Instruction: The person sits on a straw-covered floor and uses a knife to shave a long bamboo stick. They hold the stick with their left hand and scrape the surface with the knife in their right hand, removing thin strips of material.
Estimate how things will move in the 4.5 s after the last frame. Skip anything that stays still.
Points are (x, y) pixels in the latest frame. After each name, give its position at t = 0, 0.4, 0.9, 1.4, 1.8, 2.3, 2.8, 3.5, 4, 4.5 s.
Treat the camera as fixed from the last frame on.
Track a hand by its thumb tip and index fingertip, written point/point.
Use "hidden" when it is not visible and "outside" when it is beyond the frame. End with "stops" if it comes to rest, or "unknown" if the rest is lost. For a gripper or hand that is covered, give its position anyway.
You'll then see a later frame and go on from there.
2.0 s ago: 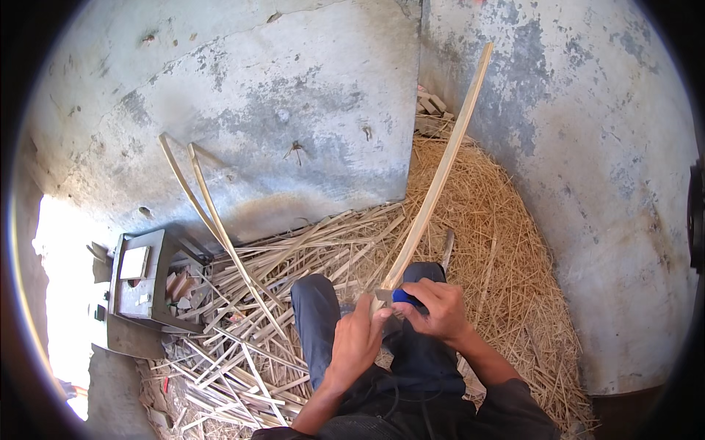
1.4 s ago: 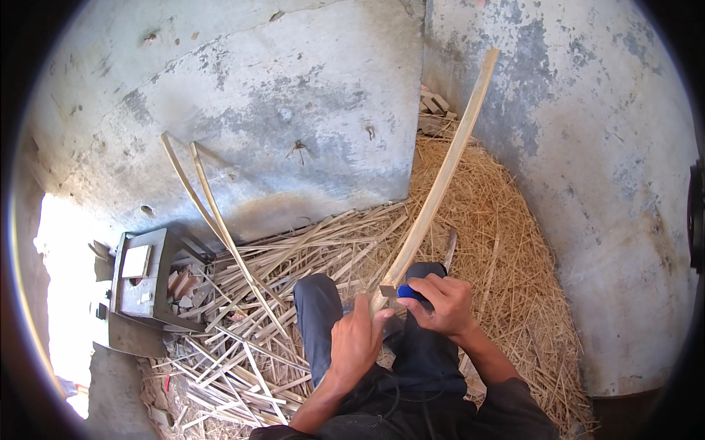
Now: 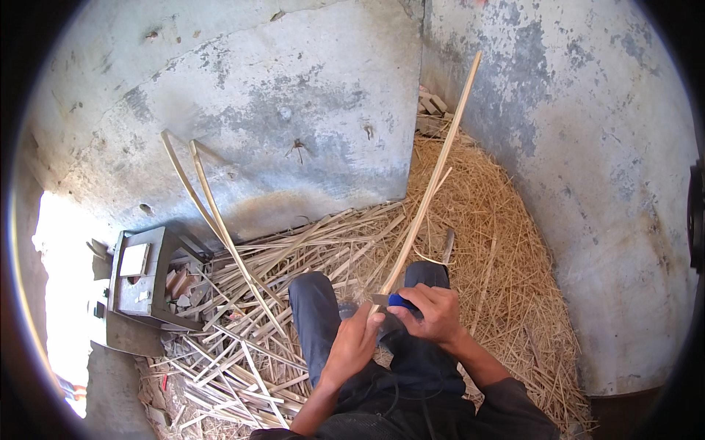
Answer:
long bamboo stick: (414, 229) (431, 228) (440, 253) (427, 275) (405, 293) (386, 247) (419, 244) (414, 253) (405, 243) (419, 221)
blue-handled knife: (399, 300) (415, 298) (476, 244) (500, 199) (545, 203) hidden hidden hidden (513, 240) (453, 228)
left hand: (382, 312)/(375, 318) (387, 320)/(380, 321) (378, 349)/(371, 353) (362, 369)/(353, 373) (334, 377)/(330, 385) (328, 340)/(340, 360) (359, 319)/(375, 348) (362, 321)/(376, 349) (353, 318)/(367, 345) (367, 298)/(383, 325)
right hand: (390, 308)/(400, 295) (404, 308)/(421, 291) (465, 248)/(474, 239) (490, 195)/(492, 194) (539, 195)/(539, 205) (481, 332)/(487, 335) (464, 335)/(464, 341) (467, 308)/(465, 316) (509, 240)/(503, 239) (435, 230)/(442, 214)

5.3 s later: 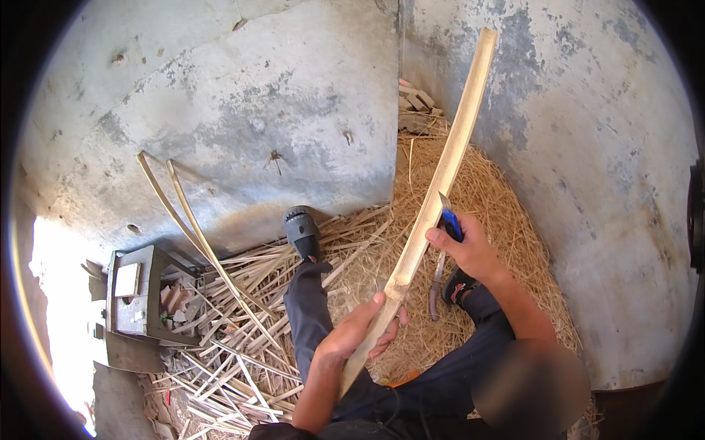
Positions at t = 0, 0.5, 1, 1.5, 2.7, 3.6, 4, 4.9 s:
long bamboo stick: (427, 218) (423, 205) (422, 206) (421, 212) (411, 236) (373, 266) (342, 302) (389, 212)
blue-handled knife: (451, 221) (428, 270) (414, 277) (413, 275) (431, 231) (420, 163) (472, 139) (391, 271)
left hand: (377, 289)/(403, 319) (373, 286)/(401, 311) (382, 292)/(394, 302) (377, 298)/(391, 311) (359, 329)/(370, 343) (328, 362)/(343, 374) (315, 391)/(315, 394) (365, 289)/(363, 301)
right hand: (426, 232)/(423, 229) (417, 281)/(425, 262) (405, 288)/(414, 268) (402, 287)/(416, 269) (419, 237)/(429, 225) (409, 165)/(418, 163) (462, 135)/(472, 141) (389, 282)/(393, 264)

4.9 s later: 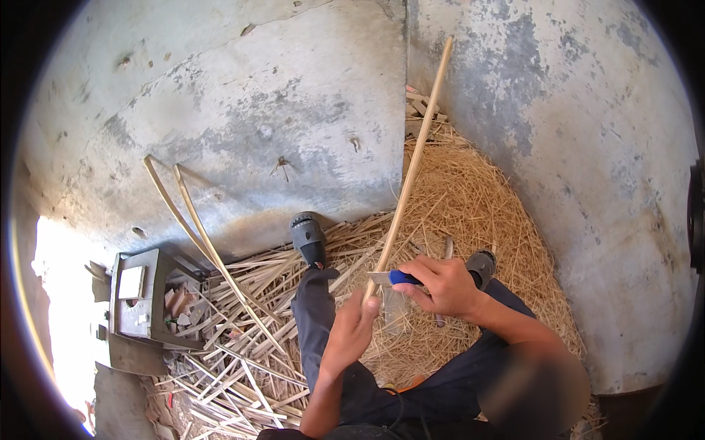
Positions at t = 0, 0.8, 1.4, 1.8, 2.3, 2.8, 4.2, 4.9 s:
long bamboo stick: (398, 220) (395, 211) (394, 223) (394, 231) (408, 286) (380, 286) (435, 235) (420, 213)
blue-handled knife: (400, 278) (393, 281) (402, 264) (413, 243) (480, 174) (476, 203) (478, 213) (409, 280)
left hand: (373, 296)/(370, 307) (375, 295)/(371, 300) (370, 306)/(365, 312) (367, 321)/(358, 326) (358, 377)/(348, 382) (339, 355)/(357, 374) (390, 319)/(406, 329) (381, 302)/(397, 312)
right hand: (398, 289)/(402, 271) (391, 290)/(396, 272) (396, 275)/(403, 258) (405, 256)/(413, 240) (471, 171)/(476, 174) (464, 205)/(471, 208) (450, 211)/(447, 214) (402, 292)/(412, 272)

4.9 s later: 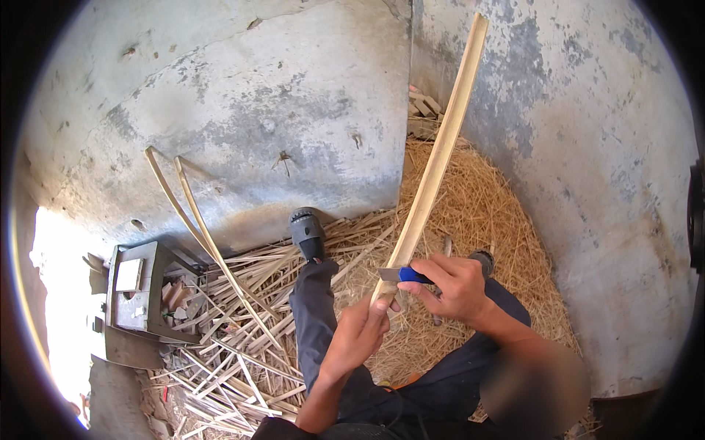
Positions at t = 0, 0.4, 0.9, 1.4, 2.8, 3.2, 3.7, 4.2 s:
long bamboo stick: (422, 209) (417, 209) (416, 227) (408, 245) (404, 262) (407, 261) stops
blue-handled knife: (410, 275) (410, 268) (430, 241) (437, 223) (462, 207) stops
left hand: (381, 297)/(396, 308) (380, 295)/(390, 309) (380, 309)/(386, 322) (365, 336)/(371, 346) (356, 329)/(375, 352) (370, 324)/(378, 321) (378, 329)/(384, 317) (374, 318)/(398, 323)
right hand: (403, 287)/(412, 267) (400, 279)/(412, 262) (417, 250)/(426, 236) (426, 228)/(436, 217) (439, 205)/(434, 204) (437, 213)/(436, 211) (434, 215)/(433, 212) (433, 213)/(440, 208)

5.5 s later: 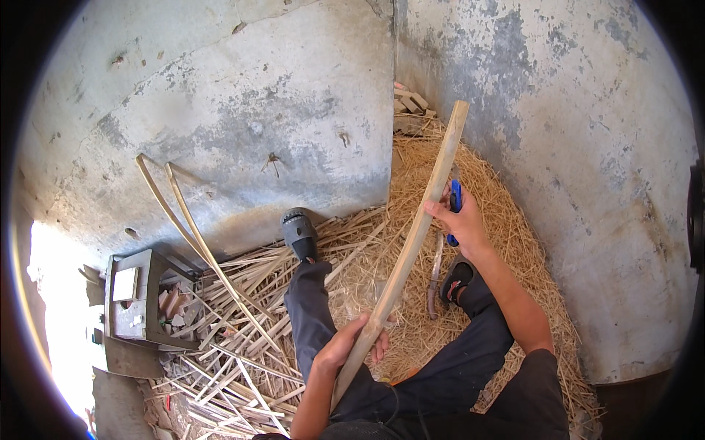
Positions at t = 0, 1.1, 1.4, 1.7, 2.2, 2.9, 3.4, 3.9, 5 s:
long bamboo stick: (407, 257) (393, 224) (382, 215) (381, 215) (378, 214) (387, 226) (374, 217) (375, 218) (399, 291)
blue-handled knife: (456, 200) (428, 235) (379, 295) (375, 295) (372, 292) (432, 227) (373, 293) (376, 285) (493, 159)
left hand: (364, 309)/(391, 320) (361, 302)/(377, 322) (359, 309)/(372, 316) (364, 300)/(368, 317) (355, 294)/(364, 318) (354, 307)/(370, 332) (354, 297)/(360, 321) (352, 294)/(358, 318) (341, 380)/(337, 393)
right hand: (425, 204)/(435, 196) (419, 244)/(422, 232) (375, 306)/(381, 288) (374, 304)/(381, 287) (371, 303)/(381, 286) (419, 234)/(429, 223) (369, 305)/(379, 288) (372, 296)/(383, 279) (484, 146)/(485, 152)

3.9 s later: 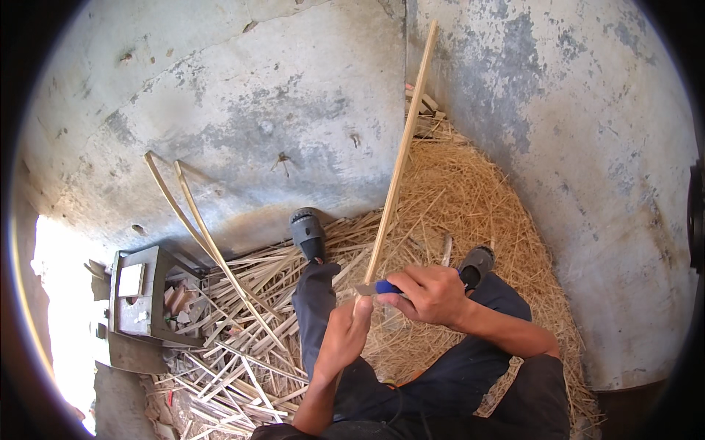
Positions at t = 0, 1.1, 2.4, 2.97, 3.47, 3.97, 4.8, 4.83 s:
long bamboo stick: (386, 220) (407, 293) (384, 211) (387, 215) (404, 235) (408, 231) (387, 217) (387, 217)
blue-handled knife: (386, 288) (503, 163) (383, 287) (391, 277) (457, 206) (456, 214) (380, 292) (380, 292)
left hand: (361, 296)/(366, 320) (346, 381)/(342, 394) (369, 292)/(360, 297) (367, 297)/(362, 300) (367, 328)/(360, 336) (368, 317)/(367, 329) (363, 293)/(367, 318) (363, 293)/(367, 318)
right hand: (381, 299)/(393, 282) (494, 150)/(496, 156) (378, 299)/(388, 281) (384, 288)/(397, 269) (448, 205)/(455, 201) (455, 207)/(442, 217) (376, 303)/(383, 286) (376, 302)/(383, 285)

